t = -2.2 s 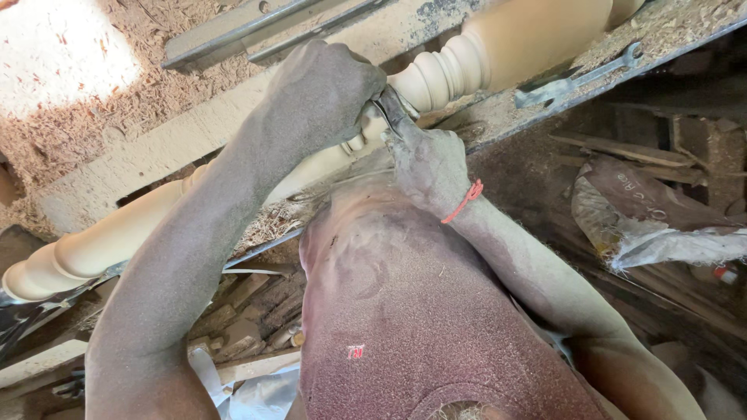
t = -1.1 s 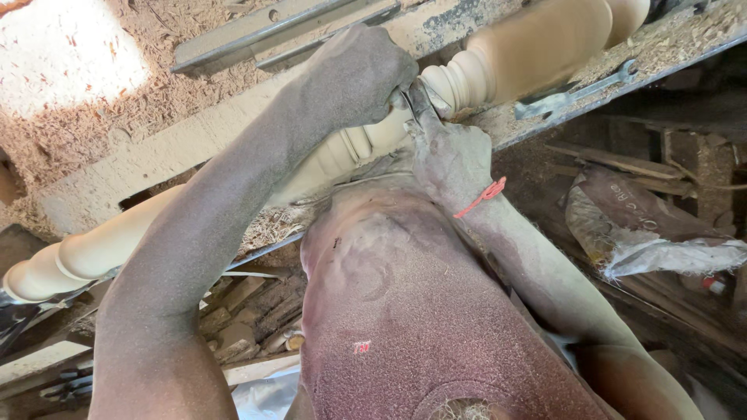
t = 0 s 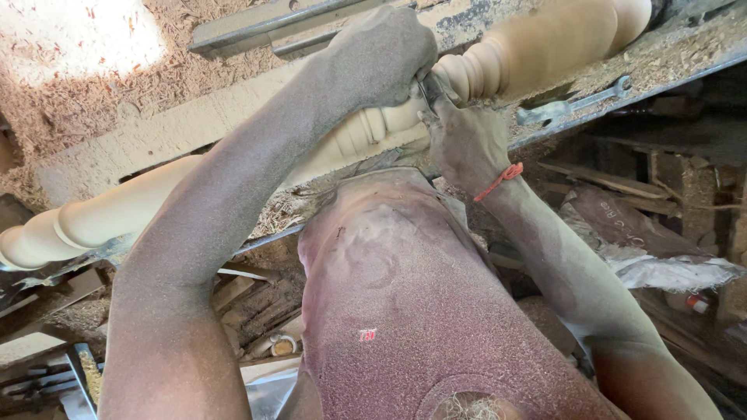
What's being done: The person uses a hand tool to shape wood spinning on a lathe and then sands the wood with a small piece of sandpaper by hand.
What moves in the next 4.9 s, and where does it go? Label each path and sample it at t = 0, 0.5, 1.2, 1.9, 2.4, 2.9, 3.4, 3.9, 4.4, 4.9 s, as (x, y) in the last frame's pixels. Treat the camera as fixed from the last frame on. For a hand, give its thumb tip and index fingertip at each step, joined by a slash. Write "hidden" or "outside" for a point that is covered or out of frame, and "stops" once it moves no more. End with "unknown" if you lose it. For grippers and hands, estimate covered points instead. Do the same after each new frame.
small maroon piece of sandpaper: (430, 92) (414, 87) (407, 82) (410, 84) (401, 88) (405, 88) (402, 92) (405, 89) (415, 89) (424, 90)
left hand: (399, 75)/(411, 72) (382, 85)/(391, 74) (378, 79)/(388, 72) (372, 86)/(391, 75) (367, 98)/(380, 85) (376, 90)/(378, 81) (368, 80)/(379, 74) (375, 84)/(383, 80) (382, 79)/(393, 76) (413, 89)/(409, 68)
right hand: (425, 118)/(433, 88) (428, 119)/(424, 82) (428, 107)/(409, 64) (439, 108)/(409, 67) (433, 101)/(409, 73) (430, 106)/(404, 74) (419, 111)/(415, 95) (417, 113)/(413, 77) (419, 116)/(427, 98) (446, 105)/(424, 123)

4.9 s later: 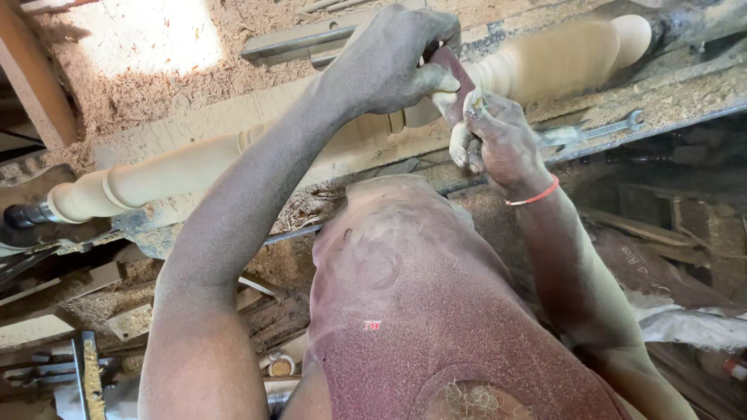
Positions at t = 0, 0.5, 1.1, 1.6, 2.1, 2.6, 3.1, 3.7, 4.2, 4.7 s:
small maroon piece of sandpaper: (452, 79) (436, 100) (444, 85) (431, 91) (427, 95) stops
left hand: (442, 77)/(440, 58) (443, 81)/(443, 75) (422, 76)/(409, 69) (409, 81)/(417, 71) (411, 79)/(414, 74) (414, 79)/(417, 72) (413, 86)/(417, 74) (406, 94)/(407, 80) (402, 86)/(407, 79) (403, 86)/(399, 80)
right hand: (470, 94)/(449, 113) (454, 137)/(460, 94) (440, 107)/(445, 104) (428, 115)/(438, 99) (423, 118)/(440, 100) (423, 115)/(437, 103) stops

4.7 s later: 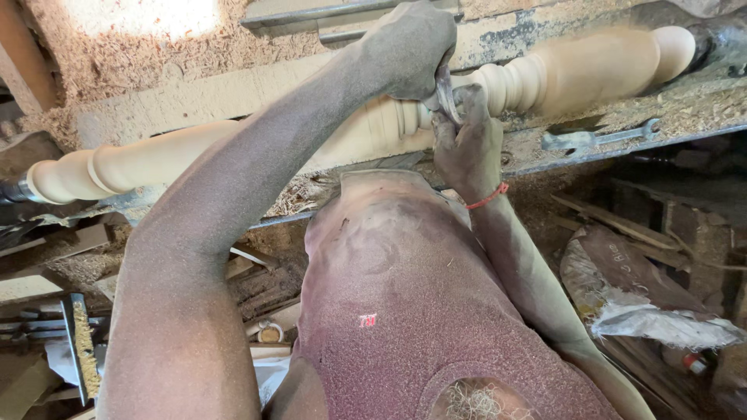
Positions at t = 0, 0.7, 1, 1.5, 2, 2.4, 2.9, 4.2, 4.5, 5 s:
small maroon piece of sandpaper: (445, 92) (440, 96) (443, 97) (449, 96) (455, 97) (460, 94) (452, 90) (463, 98) (460, 105) (462, 109)
left hand: (423, 76)/(419, 69) (424, 79)/(430, 70) (427, 90)/(432, 71) (428, 79)/(435, 68) (435, 83)/(433, 63) (436, 76)/(436, 61) (433, 69)/(434, 60) (452, 78)/(444, 68) (439, 91)/(422, 69) (457, 91)/(446, 82)
right hand: (443, 114)/(455, 97) (432, 117)/(456, 94) (436, 119)/(456, 95) (443, 111)/(456, 94) (446, 115)/(459, 94) (450, 112)/(465, 84) (443, 110)/(461, 90) (450, 118)/(461, 99) (466, 124)/(457, 114) (467, 128)/(459, 118)

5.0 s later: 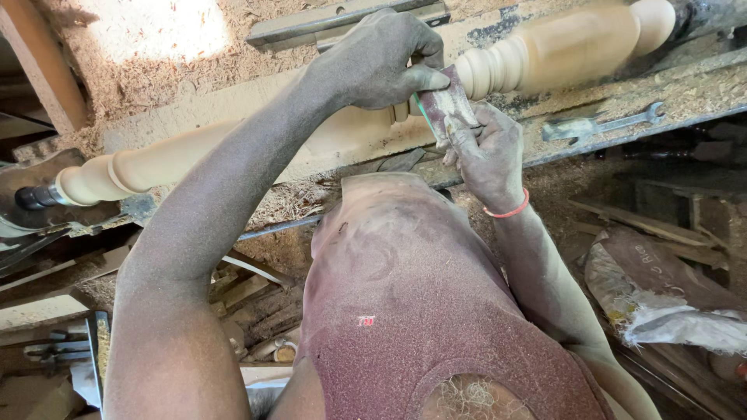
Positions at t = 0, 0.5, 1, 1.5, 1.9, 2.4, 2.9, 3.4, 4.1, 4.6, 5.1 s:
small maroon piece of sandpaper: (445, 105) (454, 119) (467, 87) (452, 82) (424, 88) (419, 96) (420, 96) (418, 98) stops
left hand: (436, 87)/(426, 79) (451, 88)/(436, 98) (444, 44)/(451, 59) (440, 71)/(436, 58) (406, 70)/(422, 70) (400, 80)/(413, 81) (397, 86)/(412, 81) (402, 97)/(412, 84) (395, 92)/(403, 85) (390, 93)/(399, 86) (395, 95)/(396, 87)
right hand: (453, 124)/(445, 115) (483, 163)/(485, 72) (458, 89)/(460, 84) (445, 113)/(445, 98) (433, 119)/(433, 109) (420, 127)/(427, 125) (420, 115)/(424, 107) (418, 115)/(417, 102) (416, 111)/(417, 109) (417, 115)/(413, 99) (420, 115)/(411, 89)

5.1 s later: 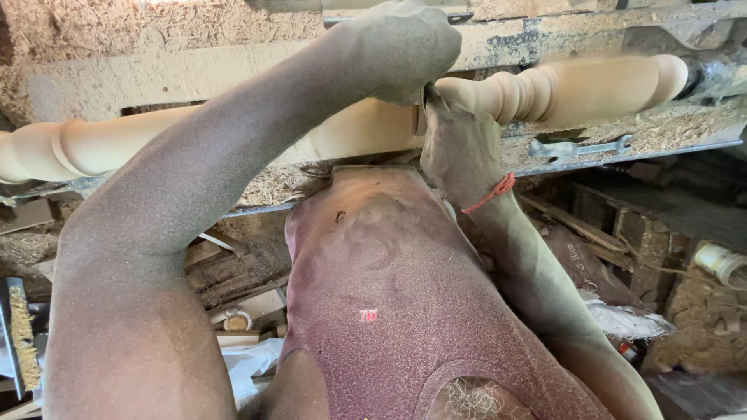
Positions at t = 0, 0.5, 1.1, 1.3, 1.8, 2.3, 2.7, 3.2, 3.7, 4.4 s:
small maroon piece of sandpaper: (427, 94) (428, 98) (427, 109) (428, 108) (432, 108) (432, 102) (453, 88) (445, 95) (426, 90) (446, 103)
left hand: (409, 91)/(411, 82) (406, 89)/(412, 75) (401, 76)/(408, 71) (405, 73)/(410, 64) (419, 78)/(418, 62) (432, 88)/(427, 66) (438, 94)/(429, 65) (438, 111)/(427, 72) (415, 96)/(416, 74) (442, 95)/(433, 66)
right hand: (433, 117)/(427, 87) (434, 122)/(424, 87) (436, 127)/(437, 108) (441, 126)/(441, 110) (447, 124)/(449, 112) (444, 115)/(443, 103) (453, 96)/(460, 104) (442, 108)/(446, 108) (434, 113)/(429, 98) (436, 115)/(440, 109)

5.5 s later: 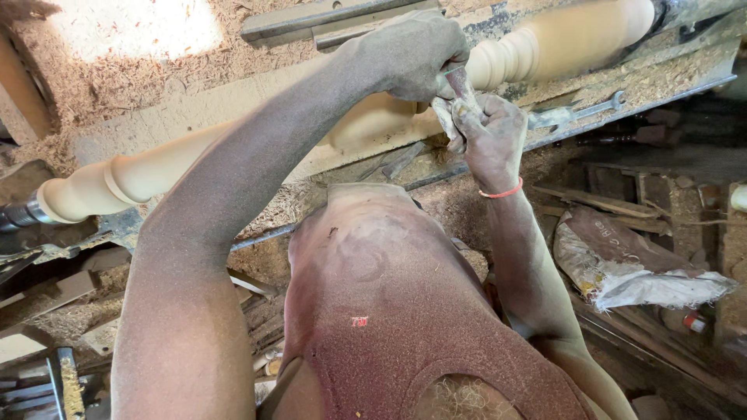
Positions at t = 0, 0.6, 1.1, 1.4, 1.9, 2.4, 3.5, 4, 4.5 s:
small maroon piece of sandpaper: (459, 96) (457, 100) (456, 105) (460, 109) (466, 111) (456, 95) (450, 103) stops
left hand: (449, 93)/(446, 79) (452, 94)/(450, 81) (456, 94)/(452, 80) (471, 81)/(464, 78) (479, 82)/(459, 80) (443, 80)/(458, 69) (428, 74)/(443, 74) (423, 77)/(434, 76) (434, 83)/(440, 71)
right hand: (458, 104)/(456, 109) (464, 95)/(456, 109) (473, 99)/(465, 117) (478, 98)/(464, 107) (463, 112)/(459, 109) (456, 111)/(458, 115) (442, 103)/(446, 104) (445, 104)/(449, 104) (450, 110)/(451, 109)

